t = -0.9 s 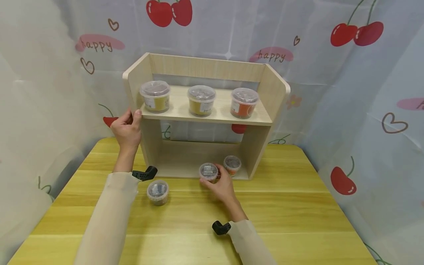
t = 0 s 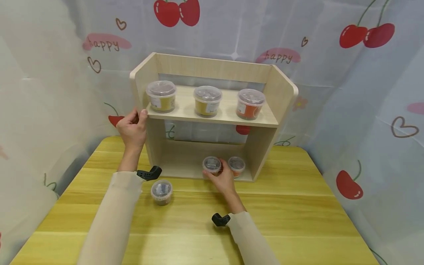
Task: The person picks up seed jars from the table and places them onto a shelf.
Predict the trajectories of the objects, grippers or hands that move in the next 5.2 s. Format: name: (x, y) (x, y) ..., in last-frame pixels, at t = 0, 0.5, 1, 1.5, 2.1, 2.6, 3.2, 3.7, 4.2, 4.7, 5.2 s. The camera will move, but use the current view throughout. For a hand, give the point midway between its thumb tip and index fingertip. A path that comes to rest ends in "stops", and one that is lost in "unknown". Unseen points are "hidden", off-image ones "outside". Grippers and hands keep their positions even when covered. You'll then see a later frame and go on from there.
right hand: (212, 166) (211, 163) (212, 162) (213, 165) (215, 170) (217, 172) (207, 175) (198, 178) (188, 182) (176, 186) (168, 188)

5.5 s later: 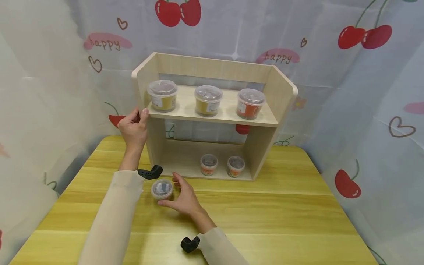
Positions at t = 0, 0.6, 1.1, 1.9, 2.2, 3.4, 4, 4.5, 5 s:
small clear jar of dark seeds: (162, 191) (162, 191) (162, 191) (167, 185) (171, 177) (180, 165) (179, 162) stops
right hand: (168, 187) (163, 187) (161, 188) (167, 180) (171, 174) (181, 160) (181, 157) stops

